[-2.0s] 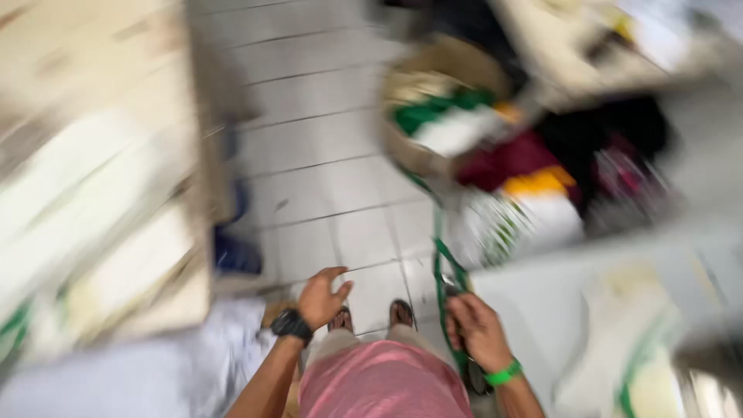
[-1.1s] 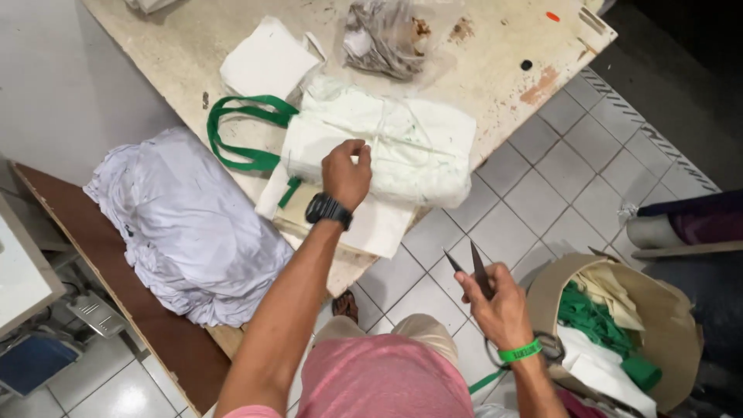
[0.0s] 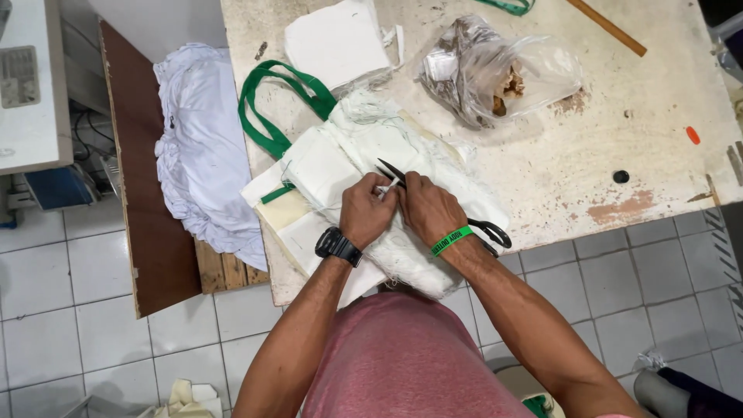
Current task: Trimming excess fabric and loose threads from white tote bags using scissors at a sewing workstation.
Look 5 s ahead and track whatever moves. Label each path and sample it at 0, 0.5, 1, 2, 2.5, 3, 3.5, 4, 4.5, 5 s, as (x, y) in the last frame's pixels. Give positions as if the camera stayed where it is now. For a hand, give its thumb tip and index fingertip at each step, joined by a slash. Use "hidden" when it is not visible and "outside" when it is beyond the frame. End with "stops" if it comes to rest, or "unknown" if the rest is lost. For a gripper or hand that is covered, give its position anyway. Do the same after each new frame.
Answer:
black scissors: (447, 211) (443, 212) (452, 216) (446, 162) (443, 135) (401, 118) (404, 122) (489, 188) (499, 303) (494, 345)
white fabric tie strip: (387, 188) (389, 186) (379, 189) (364, 169) (357, 159) (349, 141) (350, 151) (381, 278) (383, 294) (384, 308)
left hand: (393, 190)/(389, 186) (393, 189)/(390, 188) (392, 185)/(388, 188) (248, 108)/(237, 96) (353, 152)/(353, 157) (358, 151)/(354, 145) (358, 157)/(356, 154) (379, 279)/(376, 280) (410, 294)/(407, 274) (389, 342)/(387, 326)
right hand: (400, 193)/(412, 189) (399, 192)/(411, 185) (404, 190)/(420, 193) (389, 159)/(410, 147) (396, 128)/(405, 128) (358, 138)/(363, 121) (352, 133)/(359, 123) (437, 216)/(440, 199) (453, 315)/(457, 309) (451, 344)/(436, 315)

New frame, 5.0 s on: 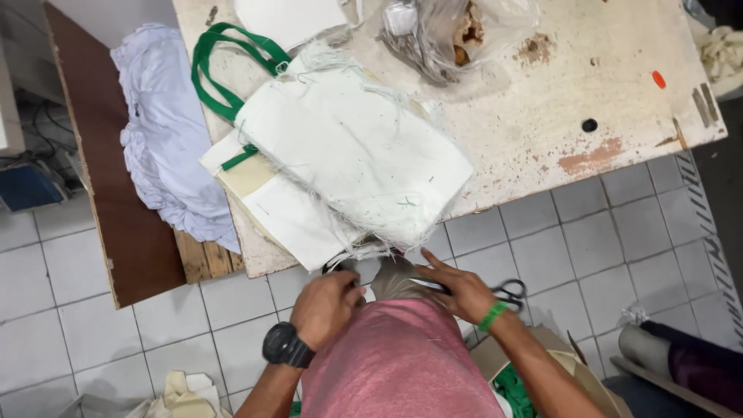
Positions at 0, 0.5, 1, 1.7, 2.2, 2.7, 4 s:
black scissors: (467, 290) (510, 152) (496, 138) (508, 136) stops
left hand: (363, 296)/(360, 283) (456, 202)/(439, 186) (473, 182)/(457, 157) (470, 179)/(454, 166) (466, 171)/(456, 176) (465, 168)/(436, 166) (474, 175)/(458, 168)
right hand: (426, 295)/(410, 268) (506, 170)/(491, 123) (466, 138)/(456, 117) (467, 164)/(468, 160) (472, 159)/(467, 146) (473, 167)/(471, 153) (470, 167)/(470, 154)

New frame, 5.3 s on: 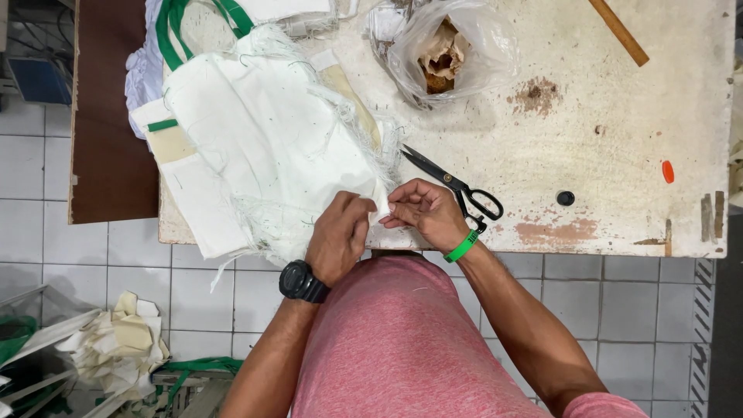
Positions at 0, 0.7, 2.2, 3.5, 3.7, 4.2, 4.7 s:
left hand: (367, 213)/(375, 207) (377, 209)/(376, 207) (379, 216)/(375, 206) (381, 222)/(374, 209) (383, 223)/(376, 209) (346, 215)/(361, 190) (383, 218)/(370, 215)
right hand: (389, 208)/(390, 199) (385, 213)/(388, 199) (390, 212)/(391, 200) (387, 210)/(393, 194) (389, 207)/(391, 192) (404, 187)/(405, 180) (392, 207)/(397, 203)

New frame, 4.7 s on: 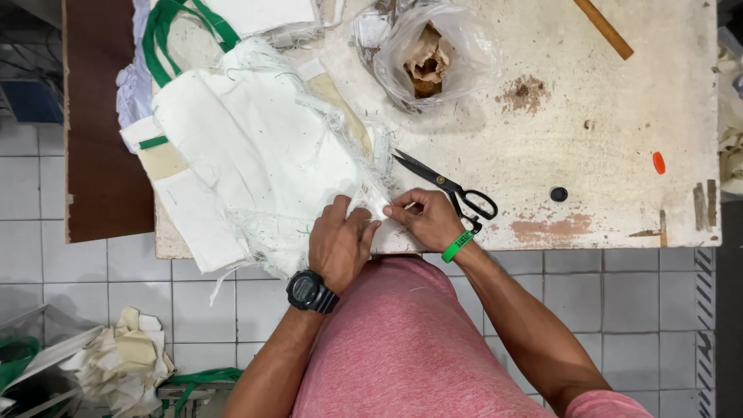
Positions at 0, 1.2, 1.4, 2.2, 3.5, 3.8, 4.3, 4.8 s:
stack of frayed white fabric: (267, 153) (265, 152) (265, 151) (265, 150) (258, 156) (264, 166) (266, 169) (274, 170)
left hand: (378, 223)/(365, 220) (363, 219)/(356, 224) (358, 216)/(353, 225) (350, 216)/(341, 224) (346, 223)/(350, 208) (371, 226)/(359, 214) (357, 218)/(347, 216) (363, 227)/(355, 220)
right hand: (387, 212)/(391, 207) (378, 215)/(382, 199) (378, 215)/(381, 200) (379, 215)/(385, 195) (379, 216)/(381, 200) (376, 209)/(384, 197) (376, 209)/(382, 199) (371, 206)/(375, 202)

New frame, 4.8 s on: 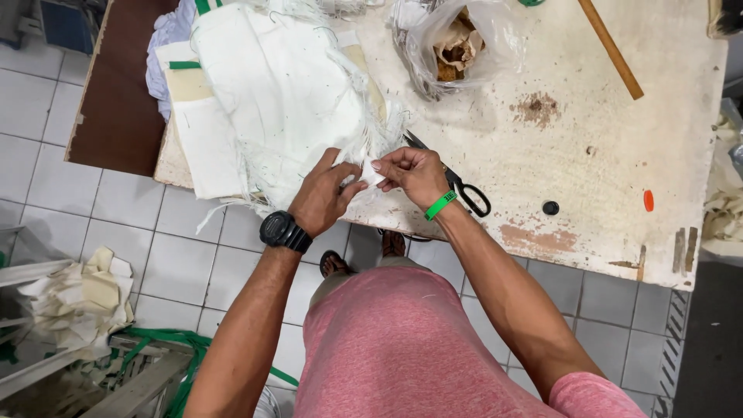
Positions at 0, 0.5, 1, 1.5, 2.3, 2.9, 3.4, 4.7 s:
left hand: (362, 183)/(356, 175) (365, 186)/(361, 176) (351, 179)/(361, 166) (369, 180)/(362, 169) (358, 171)/(356, 170) (346, 169)/(347, 159) (348, 165)/(348, 158) (372, 186)/(362, 171)

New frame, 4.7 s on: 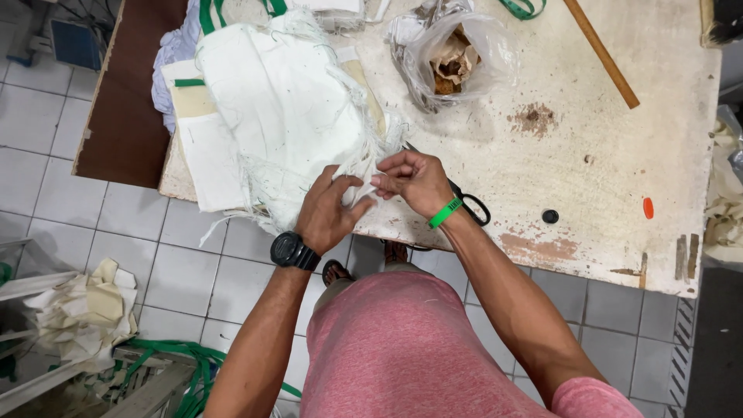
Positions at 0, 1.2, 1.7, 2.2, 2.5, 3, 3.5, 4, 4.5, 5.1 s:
left hand: (369, 199)/(360, 184) (369, 193)/(363, 182) (367, 190)/(360, 181) (371, 185)/(365, 184) (366, 185)/(364, 184) (369, 187)/(368, 185) (373, 199)/(367, 179) (361, 174)/(360, 173) (352, 175)/(359, 152) (359, 174)/(354, 173)
right hand: (375, 181)/(379, 168) (379, 182)/(391, 170) (379, 174)/(381, 171) (386, 181)/(385, 171) (387, 177)/(385, 172) (383, 187)/(392, 172) (381, 191)/(384, 183) (373, 191)/(380, 185) (368, 191)/(381, 187) (383, 191)/(388, 184)

